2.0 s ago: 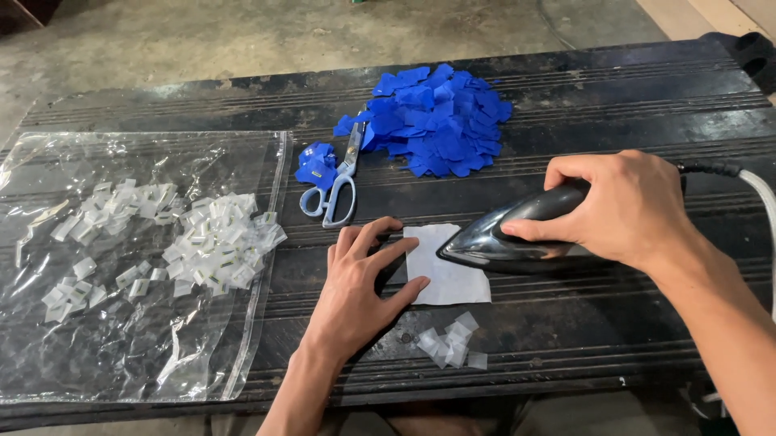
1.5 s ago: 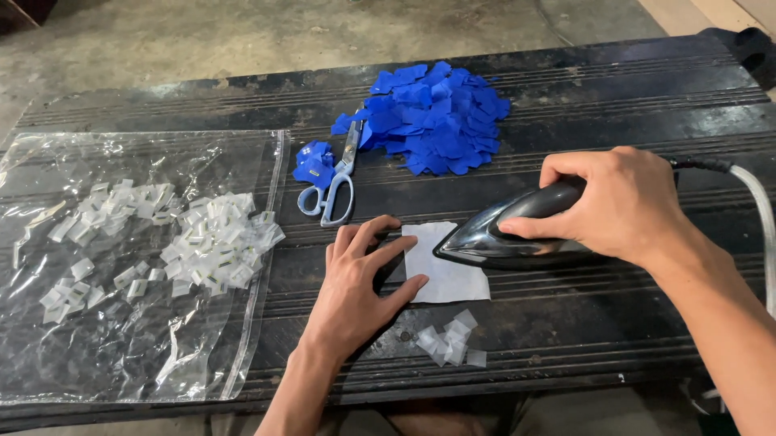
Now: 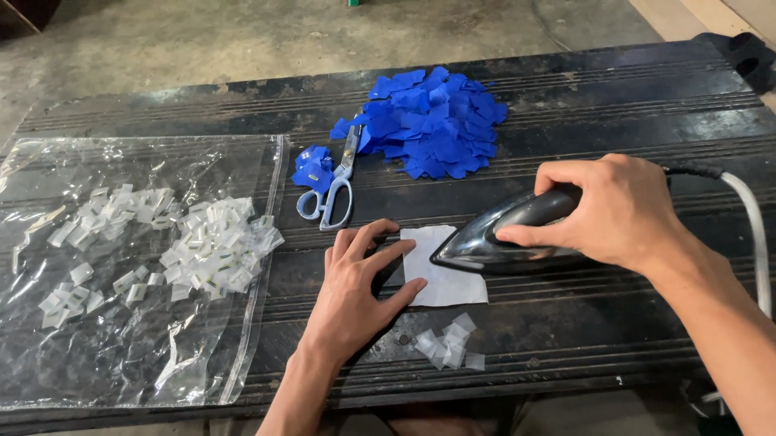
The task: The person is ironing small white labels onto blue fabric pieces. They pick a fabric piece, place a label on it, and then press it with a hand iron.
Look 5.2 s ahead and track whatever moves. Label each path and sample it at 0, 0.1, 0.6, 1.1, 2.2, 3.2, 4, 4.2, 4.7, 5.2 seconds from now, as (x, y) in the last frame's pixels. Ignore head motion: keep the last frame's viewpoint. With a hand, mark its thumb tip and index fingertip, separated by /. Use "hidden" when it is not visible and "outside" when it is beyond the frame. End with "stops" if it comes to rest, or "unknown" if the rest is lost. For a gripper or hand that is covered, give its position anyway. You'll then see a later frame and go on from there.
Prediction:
black clothes iron: (527, 235) (527, 238) (570, 132) (566, 122) stops
white pressing cloth: (443, 268) (443, 268) (443, 268) (443, 268) (431, 253) (430, 234) (427, 230) (429, 228) (429, 229) (387, 215)
left hand: (423, 282)/(415, 248) (424, 283)/(415, 248) (423, 283)/(415, 248) (424, 281)/(415, 247) (414, 265)/(407, 236) (430, 264)/(439, 245) (425, 245)/(426, 254) (422, 244)/(425, 253) (421, 243)/(426, 245) (374, 239)/(376, 215)
right hand: (506, 234)/(557, 214) (507, 236)/(555, 215) (603, 88)/(638, 125) (638, 100)/(612, 124) (454, 254)/(454, 221) (467, 223)/(471, 213) (443, 249)/(438, 241) (455, 256)/(445, 255) (442, 253)/(447, 256) (440, 258)/(444, 256)

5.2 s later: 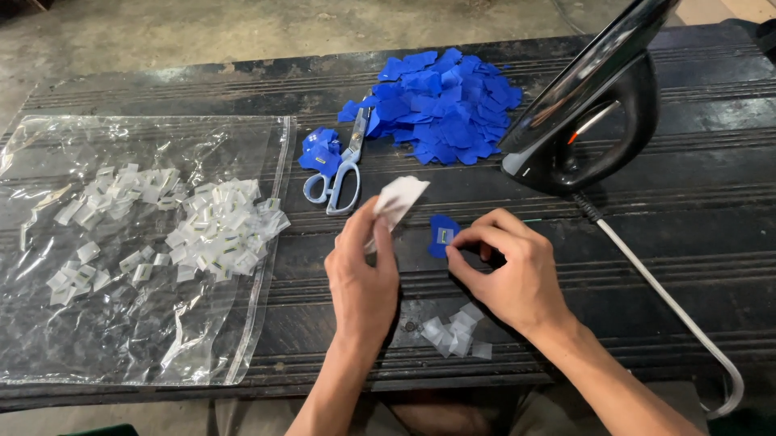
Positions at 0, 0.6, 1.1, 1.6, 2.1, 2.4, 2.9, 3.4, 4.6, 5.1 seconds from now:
white pressing cloth: (396, 202) (383, 191) stops
blue fabric piece with printed label: (443, 236) (443, 237) (441, 237) (440, 237) (442, 237) (441, 238) (437, 236) (435, 237) (439, 238) (420, 222)
translucent label backing film: (445, 236) (445, 236) (445, 236) (444, 239) (443, 239) (443, 239) (440, 239) (438, 239) (469, 317) (469, 313)
left hand: (382, 226)/(385, 201) (370, 253)/(375, 197) (382, 244)/(391, 217) (401, 241)/(415, 212) (440, 252)/(428, 230) (438, 252)/(430, 234) (438, 255)/(431, 231) (438, 256)/(430, 230) (434, 246)/(431, 235) (421, 242)/(413, 209)
right hand: (449, 247)/(454, 246) (445, 250)/(453, 248) (445, 250)/(451, 248) (449, 241)/(452, 234) (440, 250)/(448, 228) (441, 252)/(448, 231) (443, 245)/(446, 235) (444, 245)/(444, 231) (474, 331)/(486, 322) (462, 326)/(461, 305)

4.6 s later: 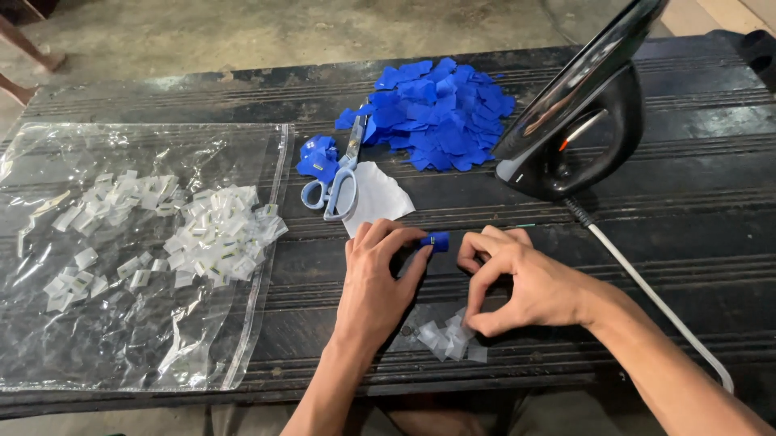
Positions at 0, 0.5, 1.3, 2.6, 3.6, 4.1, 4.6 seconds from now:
blue fabric piece with printed label: (434, 241) (415, 225) (314, 150) stops
left hand: (429, 249)/(426, 238) (416, 245)/(408, 213) (322, 168)/(323, 156) (411, 224)/(415, 228) stops
right hand: (469, 332)/(481, 324) (458, 328)/(456, 307) (463, 271)/(457, 278) (458, 269)/(458, 272) (459, 269)/(460, 274) (455, 258)/(455, 265) (425, 203)/(425, 171)

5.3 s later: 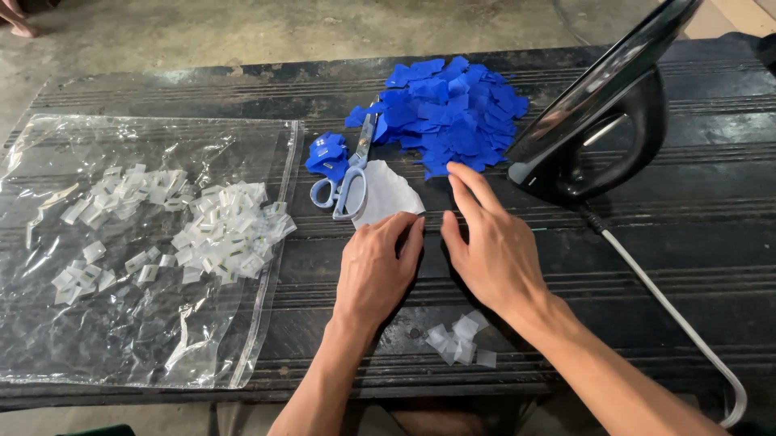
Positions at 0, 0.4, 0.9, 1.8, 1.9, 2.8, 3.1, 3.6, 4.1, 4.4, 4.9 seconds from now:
plain blue fabric piece: (439, 166) (448, 203) (449, 249) (438, 266) (438, 266) (438, 266) (438, 266) (438, 266) (438, 266) (438, 266) (429, 269)
plain blue fabric piece: hidden (450, 202) (449, 238) (453, 238) (454, 238) (451, 236) (448, 239) (433, 239) (439, 228) (447, 192) (440, 183)
left hand: (423, 224)/(423, 231) (431, 234)/(429, 203) (434, 230)/(438, 227) (430, 219)/(431, 215) (436, 207)/(435, 205) (436, 228)/(442, 223) (432, 232)/(435, 228) (427, 235)/(428, 230) (423, 224)/(425, 216) (413, 217)/(416, 221) (397, 217)/(415, 225)
right hand: (449, 219)/(444, 180) (477, 233)/(459, 209) (462, 240)/(457, 229) (466, 243)/(466, 225) (465, 243)/(465, 224) (476, 224)/(477, 218) (477, 220)/(478, 211) (437, 179)/(430, 175) (455, 223)/(447, 214) (465, 195)/(464, 184) (434, 260)/(433, 242)

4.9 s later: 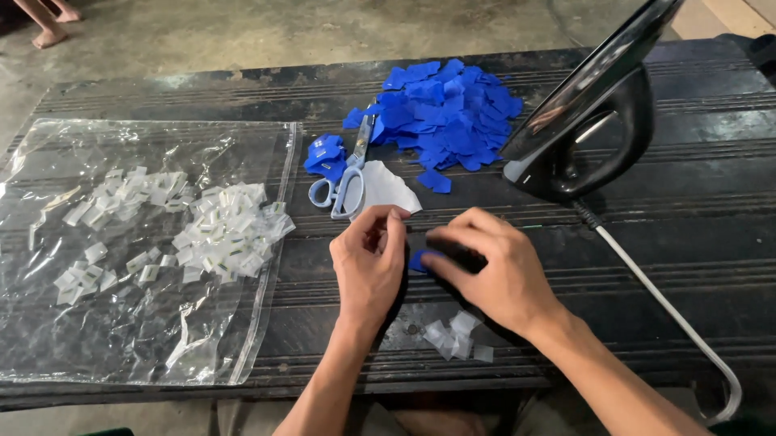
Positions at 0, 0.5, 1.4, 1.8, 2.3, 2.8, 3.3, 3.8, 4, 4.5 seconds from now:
plain blue fabric piece: (421, 262) (453, 226) (448, 250) stops
left hand: (391, 214)/(408, 221) (449, 234)/(438, 214) (438, 243)/(437, 214) (416, 228)/(416, 219) (399, 219)/(404, 215) (395, 219)/(400, 214) (353, 217)/(362, 208) (270, 231)/(264, 231) (272, 229)/(256, 226) (272, 233)/(257, 223)
right hand: (428, 255)/(427, 238) (459, 234)/(453, 214) (458, 240)/(451, 231) (454, 247)/(449, 242) (453, 257)/(453, 233) (458, 251)/(456, 230) (462, 246)/(456, 232) stops

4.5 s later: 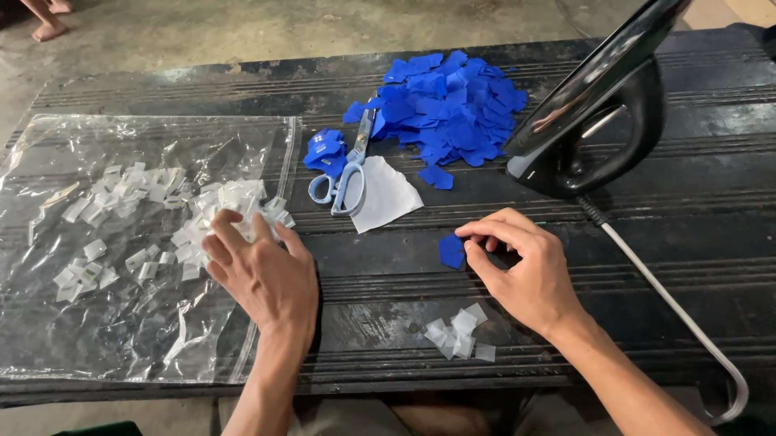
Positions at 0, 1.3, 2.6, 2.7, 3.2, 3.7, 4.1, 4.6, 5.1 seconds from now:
small translucent white label: hidden hidden (345, 191) (381, 204) (451, 222) (347, 196) (312, 187) (276, 178) (276, 178)
left hand: (274, 230)/(259, 219) (267, 198)/(268, 199) (339, 191)/(351, 192) (377, 206)/(387, 211) (444, 219)/(455, 221) (348, 204)/(349, 200) (271, 184)/(277, 185) (274, 203)/(278, 193) (279, 209)/(284, 204)

